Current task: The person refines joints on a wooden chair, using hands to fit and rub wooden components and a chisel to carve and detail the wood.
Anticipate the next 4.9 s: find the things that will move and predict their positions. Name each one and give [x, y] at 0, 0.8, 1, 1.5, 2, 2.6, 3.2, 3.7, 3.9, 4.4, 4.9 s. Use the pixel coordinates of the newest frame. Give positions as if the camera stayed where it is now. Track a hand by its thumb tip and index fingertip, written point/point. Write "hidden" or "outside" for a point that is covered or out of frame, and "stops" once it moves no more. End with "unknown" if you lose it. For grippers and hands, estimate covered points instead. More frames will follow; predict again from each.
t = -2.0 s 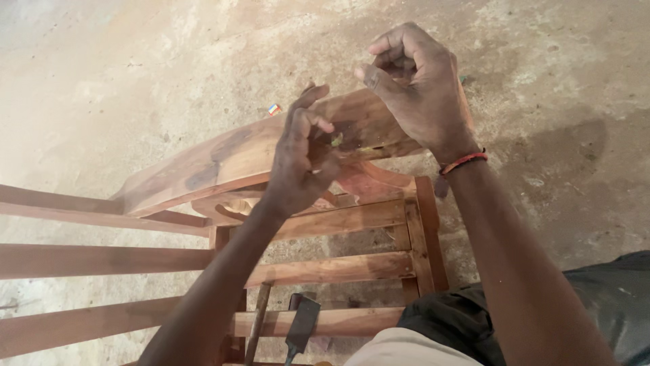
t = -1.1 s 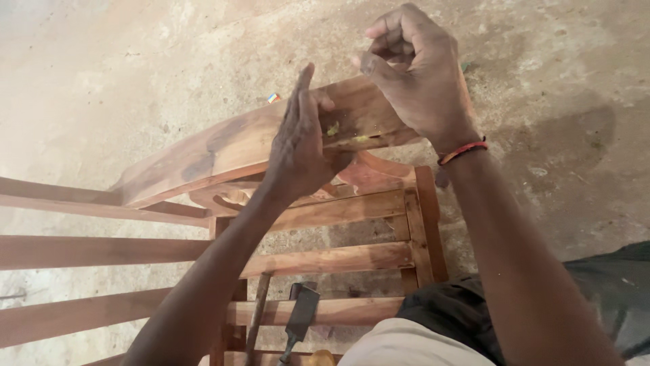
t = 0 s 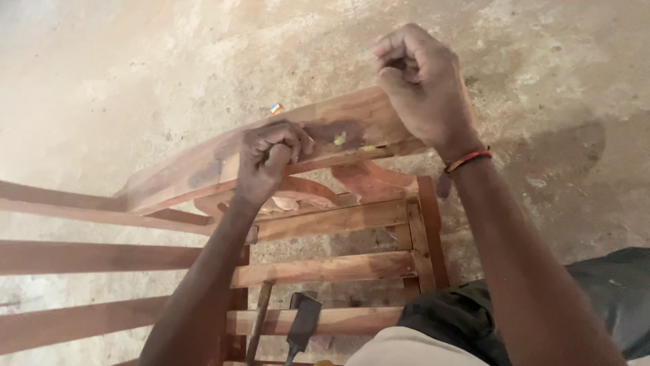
left hand: [284, 147]/[291, 159] [269, 126]/[278, 147] [270, 106]/[283, 140] [286, 128]/[281, 142] [276, 115]/[277, 123] [285, 110]/[285, 122] [294, 123]/[283, 134] [278, 111]/[282, 124] [307, 110]/[307, 123] [459, 119]/[469, 71] [325, 132]/[298, 85]
right hand: [381, 65]/[379, 58] [378, 72]/[375, 67] [378, 73]/[377, 67] [377, 70]/[380, 66] [378, 68]/[381, 67] [446, 88]/[442, 81] [447, 89]/[448, 72] [430, 79]/[441, 67] [418, 83]/[432, 66] [482, 49]/[464, 39] [517, 46]/[491, 25]

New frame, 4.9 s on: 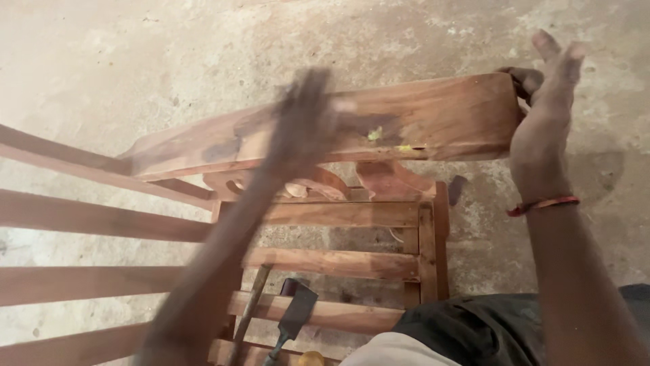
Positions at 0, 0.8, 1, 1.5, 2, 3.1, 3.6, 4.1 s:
left hand: [350, 126]/[329, 73] [367, 133]/[341, 84] [499, 153]/[469, 77] [271, 129]/[240, 93] [390, 124]/[353, 72] [260, 138]/[251, 103] [416, 135]/[396, 90] [481, 178]/[491, 137]
right hand: [581, 63]/[545, 36] [528, 40]/[493, 22] [535, 43]/[492, 24] [534, 41]/[498, 20] [538, 35]/[503, 18] [342, 127]/[369, 65] [583, 65]/[603, 18] unknown

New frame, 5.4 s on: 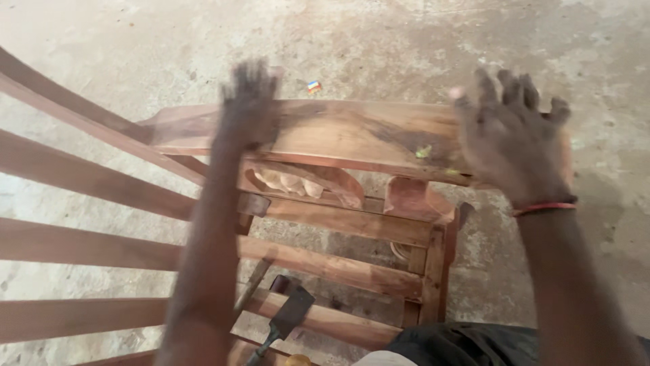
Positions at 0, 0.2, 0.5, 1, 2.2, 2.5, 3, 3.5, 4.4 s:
wide chisel with dark handle: [273, 337] [273, 337] [273, 337] [273, 337] [273, 337] [273, 337] [273, 337] [273, 337] [252, 337]
left hand: [296, 106]/[286, 70] [312, 105]/[297, 70] [468, 139]/[475, 89] [212, 170]/[184, 142] [499, 196]/[490, 132] [367, 149]/[368, 128] [220, 220]/[210, 216] [257, 294]/[238, 278] [274, 324]/[280, 292]
right hand: [468, 88]/[491, 62] [469, 88]/[483, 60] [500, 97]/[504, 58] [521, 88]/[538, 64] [490, 101]/[497, 77] [489, 102]/[493, 84] [402, 135]/[404, 123] [307, 202]/[308, 196] [304, 228]/[296, 200]

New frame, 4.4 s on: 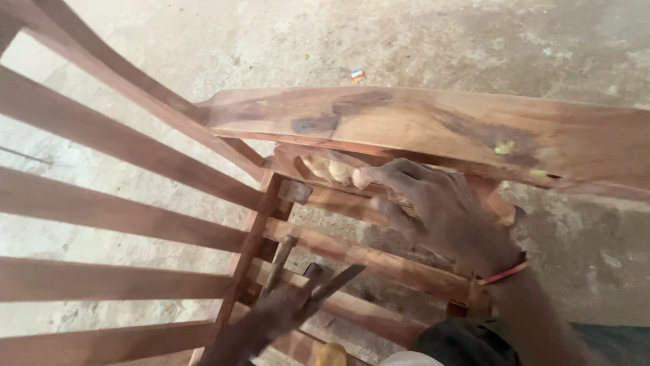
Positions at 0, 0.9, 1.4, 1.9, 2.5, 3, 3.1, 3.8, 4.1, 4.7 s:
wide chisel with dark handle: [297, 314] [301, 116] [170, 52] [196, 51] [195, 54] [205, 59] [199, 56] [205, 48] [214, 49] [230, 51]
left hand: [318, 305]/[324, 274] [349, 128]/[357, 121] [214, 59]/[221, 67] [226, 61]/[224, 65] [232, 75]/[218, 72] [232, 71]/[229, 58] [229, 70]/[225, 56] [237, 74]/[240, 64] [240, 74]/[242, 65] [251, 73]/[254, 64]
right hand: [374, 206]/[366, 177] [341, 163]/[336, 123] [388, 75]/[372, 75] [354, 96]/[369, 91] [350, 97]/[368, 90] [354, 96]/[368, 91] [354, 96]/[367, 91] [352, 95]/[370, 89] [352, 96]/[370, 88] [353, 93]/[371, 81]

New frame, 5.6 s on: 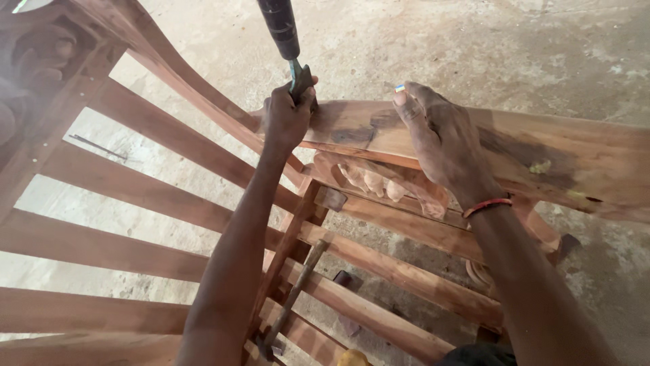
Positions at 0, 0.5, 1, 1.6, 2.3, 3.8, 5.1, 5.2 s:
wide chisel with dark handle: [296, 69] [304, 71] [321, 72] [345, 91] [354, 72] [315, 92] [263, 60] [276, 64]
left hand: [311, 90]/[314, 81] [319, 91]/[323, 82] [338, 96]/[342, 87] [360, 106]/[365, 96] [388, 105]/[395, 94] [364, 94]/[374, 83] [286, 83]/[288, 78] [290, 85]/[292, 80]
right hand: [402, 96]/[410, 89] [419, 85]/[413, 89] [430, 81]/[412, 101] [446, 77]/[431, 71] [469, 75]/[451, 63] [401, 107]/[411, 99] [425, 94]/[423, 91] [427, 96]/[425, 91]

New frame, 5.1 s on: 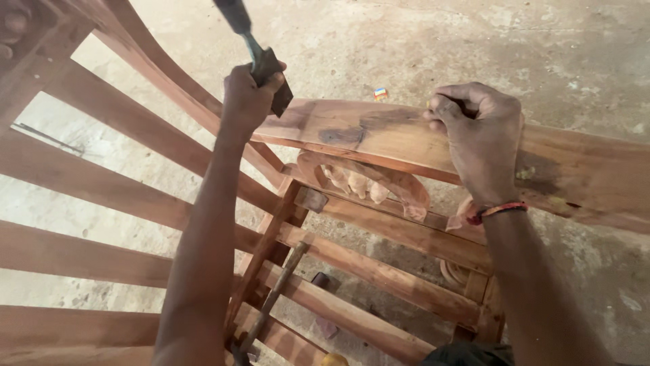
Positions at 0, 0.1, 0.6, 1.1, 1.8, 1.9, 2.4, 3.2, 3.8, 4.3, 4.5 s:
wide chisel with dark handle: [254, 48] [267, 53] [274, 72] [282, 71] [321, 67] [334, 72] [354, 87] [348, 74] [293, 87] [306, 89] [265, 77]
small piece of yellow filler putty: [429, 105] [432, 106] [434, 104] [437, 101] [443, 97] [444, 95] [444, 96] [424, 105] [409, 113] [415, 114] [415, 113]
left hand: [279, 75]/[281, 70] [283, 77]/[284, 71] [283, 86]/[286, 78] [295, 87]/[297, 79] [338, 90]/[339, 83] [347, 92]/[348, 84] [367, 101]/[369, 90] [377, 98]/[379, 88] [350, 90]/[358, 78] [365, 90]/[371, 79] [319, 86]/[316, 77]
right hand: [438, 97]/[435, 93] [439, 98]/[436, 93] [442, 95]/[438, 93] [444, 91]/[442, 89] [454, 88]/[452, 81] [455, 87]/[453, 82] [456, 86]/[454, 78] [447, 91]/[444, 87] [426, 105]/[412, 101] [418, 107]/[418, 103] [421, 104]/[420, 101]

